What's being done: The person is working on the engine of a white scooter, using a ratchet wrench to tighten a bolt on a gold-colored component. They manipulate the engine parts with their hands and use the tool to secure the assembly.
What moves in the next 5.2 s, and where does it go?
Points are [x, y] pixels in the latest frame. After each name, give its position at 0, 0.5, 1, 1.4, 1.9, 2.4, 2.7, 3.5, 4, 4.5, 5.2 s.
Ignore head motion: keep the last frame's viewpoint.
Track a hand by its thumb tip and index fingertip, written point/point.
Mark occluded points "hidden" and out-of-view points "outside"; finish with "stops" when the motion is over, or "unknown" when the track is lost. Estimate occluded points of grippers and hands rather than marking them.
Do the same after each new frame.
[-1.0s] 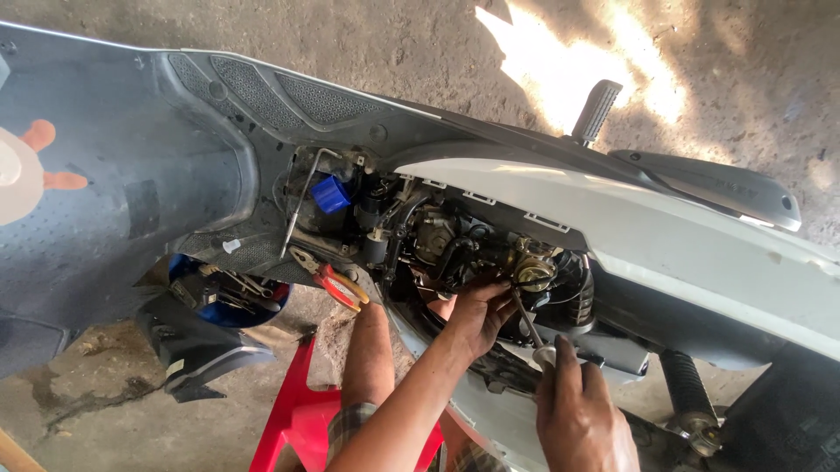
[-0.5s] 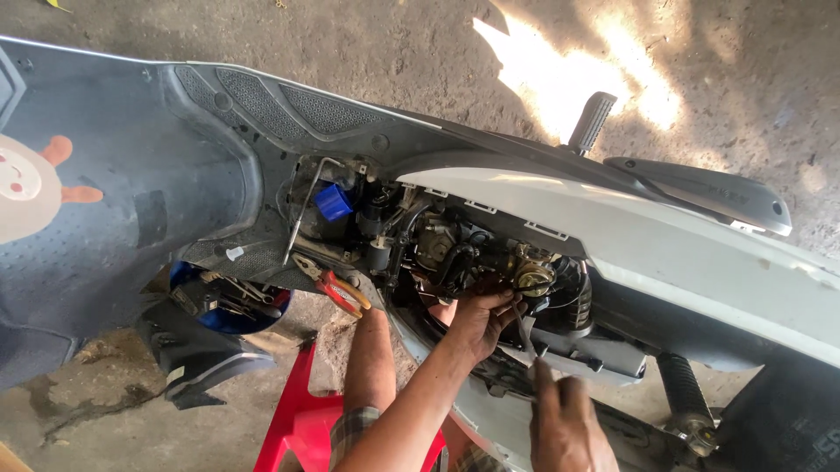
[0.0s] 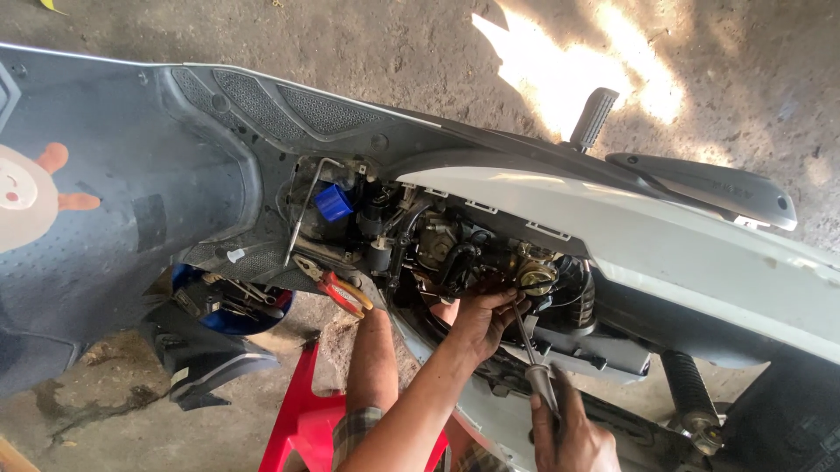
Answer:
right hand: [539, 402]/[556, 368] [527, 420]/[527, 391] [526, 418]/[563, 369] [528, 407]/[538, 357] [517, 420]/[555, 356] [524, 404]/[554, 353] [533, 404]/[564, 373] [535, 408]/[553, 364] [541, 404]/[566, 357] [529, 406]/[546, 364] [552, 404]/[553, 358]

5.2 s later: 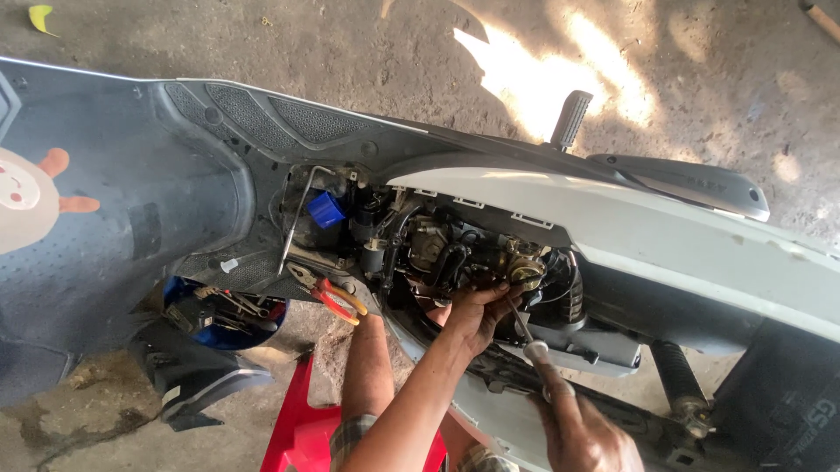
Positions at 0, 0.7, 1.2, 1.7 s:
right hand: [542, 399]/[542, 353] [530, 396]/[540, 348] [539, 375]/[533, 377] [545, 362]/[531, 371]

